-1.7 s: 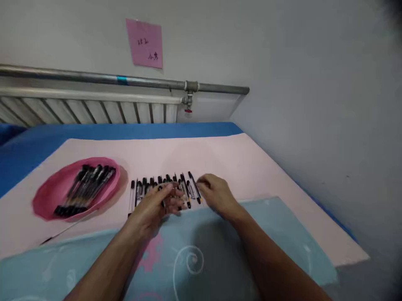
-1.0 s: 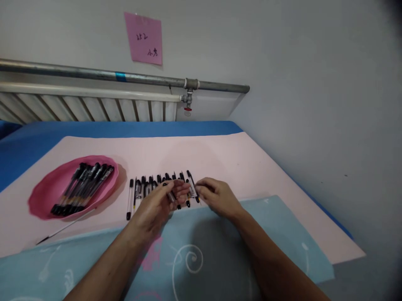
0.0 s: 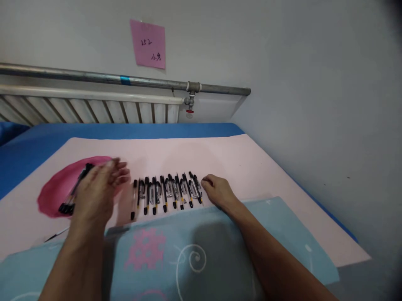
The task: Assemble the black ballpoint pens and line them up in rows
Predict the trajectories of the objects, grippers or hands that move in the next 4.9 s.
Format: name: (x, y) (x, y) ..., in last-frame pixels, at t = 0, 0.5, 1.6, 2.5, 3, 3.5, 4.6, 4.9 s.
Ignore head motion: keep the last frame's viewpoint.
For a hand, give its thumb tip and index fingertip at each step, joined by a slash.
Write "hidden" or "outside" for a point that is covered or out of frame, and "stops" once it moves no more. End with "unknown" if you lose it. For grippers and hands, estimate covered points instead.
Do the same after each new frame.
black ballpoint pen with clear barrel: hidden hidden (188, 256) outside outside (219, 224) (193, 186) (194, 191)
clear and black pen cap: hidden hidden (160, 217) (98, 265) outside (174, 194) (162, 171) (163, 173)
left hand: (115, 162)/(119, 162) (76, 177)/(72, 176) (172, 230)/(166, 222) (102, 255)/(96, 244) (208, 291)/(211, 253) (200, 184)/(204, 178) (176, 164)/(178, 163) (177, 167)/(179, 166)
right hand: (204, 182)/(201, 184) (207, 179)/(204, 181) (186, 254)/(178, 254) outside outside (224, 229)/(214, 233) (192, 183)/(192, 190) (192, 183)/(189, 194)

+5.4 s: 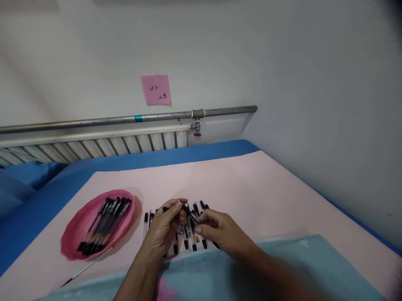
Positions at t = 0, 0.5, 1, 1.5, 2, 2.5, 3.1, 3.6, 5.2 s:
black ballpoint pen with clear barrel: (201, 227) (204, 232) (205, 230) (226, 221) (214, 223) stops
clear and black pen cap: (167, 210) (166, 210) (172, 211) (144, 208) (160, 209) (169, 212) (179, 217) (185, 222) (195, 230)
thin black ink refill: hidden hidden hidden (172, 203) (185, 212) (198, 225) (223, 215) (219, 221) (218, 222)
left hand: (181, 203)/(184, 200) (180, 202)/(182, 201) (188, 208)/(190, 206) (157, 195)/(155, 196) (175, 201)/(172, 202) (186, 207)/(184, 209) (196, 212)/(195, 212) (198, 214)/(200, 214) (197, 211)/(206, 212)
right hand: (196, 228)/(199, 228) (198, 228)/(198, 229) (201, 224)/(200, 226) (222, 210)/(219, 213) (215, 211)/(212, 209) (215, 211)/(211, 213) (222, 213)/(220, 212) (221, 215)/(217, 215) (216, 213)/(215, 219)

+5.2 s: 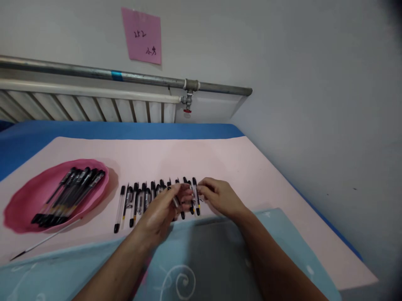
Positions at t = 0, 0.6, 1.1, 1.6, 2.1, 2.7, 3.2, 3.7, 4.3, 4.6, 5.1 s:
clear and black pen cap: (176, 201) (197, 181) (202, 192) stops
black ballpoint pen with clear barrel: hidden hidden hidden hidden hidden (176, 197) (177, 212) (176, 215) (174, 208) (175, 210) (177, 211)
clear and black pen cap: hidden hidden hidden hidden hidden (168, 170) (124, 171) (140, 184) (134, 182) stops
left hand: (180, 184)/(189, 186) (176, 182)/(178, 172) (85, 158)/(84, 159) unknown
right hand: (198, 187)/(196, 193) (197, 187)/(194, 186) (201, 185)/(200, 188) (200, 182)/(198, 187) (201, 181)/(199, 185) (175, 205)/(174, 215) (174, 216)/(173, 226) (175, 217)/(171, 230) (177, 212)/(173, 216) (177, 209)/(174, 211) (176, 207)/(173, 216)

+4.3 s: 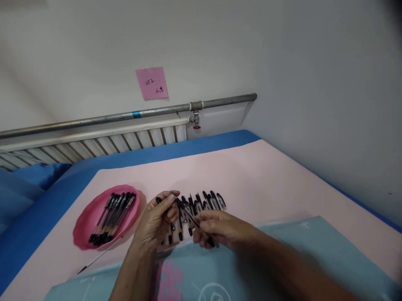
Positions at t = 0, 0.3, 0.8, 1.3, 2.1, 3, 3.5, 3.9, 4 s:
black ballpoint pen with clear barrel: (197, 223) (198, 225) (200, 226) (201, 222) (228, 193) (228, 208) stops
clear and black pen cap: (160, 201) (161, 202) (162, 202) (159, 201) (140, 204) (177, 206) (169, 204) (175, 206) (178, 206)
thin black ink refill: hidden hidden hidden hidden (160, 201) (202, 213) (228, 195) (229, 202) (229, 202)
left hand: (174, 195)/(178, 193) (176, 196)/(179, 194) (177, 196)/(180, 195) (173, 193)/(174, 192) (144, 187)/(142, 189) (190, 198)/(190, 200) (183, 197)/(180, 195) (191, 200)/(187, 201) (195, 202)/(190, 203)
right hand: (200, 226)/(197, 231) (199, 223)/(197, 226) (199, 222)/(197, 231) (198, 227)/(202, 226) (230, 195)/(227, 199) (212, 221)/(208, 224) (236, 204)/(232, 204) (235, 201)/(232, 205) (232, 200)/(229, 205)

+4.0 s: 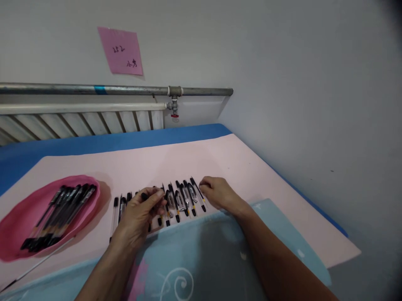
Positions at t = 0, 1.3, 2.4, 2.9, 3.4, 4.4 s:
clear and black pen cap: (146, 196) (164, 206) (205, 193) stops
left hand: (164, 191)/(160, 192) (174, 194)/(177, 195) (152, 182)/(161, 181) (150, 182)/(159, 182) stops
right hand: (202, 188)/(199, 192) (203, 191)/(202, 197) (204, 187)/(202, 188) (194, 177)/(188, 175) (192, 179)/(188, 178) (182, 180)/(178, 177)

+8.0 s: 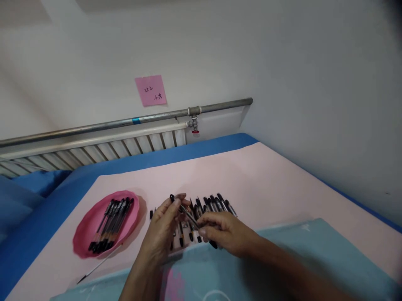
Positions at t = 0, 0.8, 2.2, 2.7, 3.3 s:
clear and black pen cap: (177, 203) (167, 206) (167, 206) (167, 206) (157, 204)
left hand: (184, 204)/(187, 200) (177, 202)/(181, 200) (177, 202)/(179, 200) (177, 202)/(179, 200) (167, 197)/(169, 196)

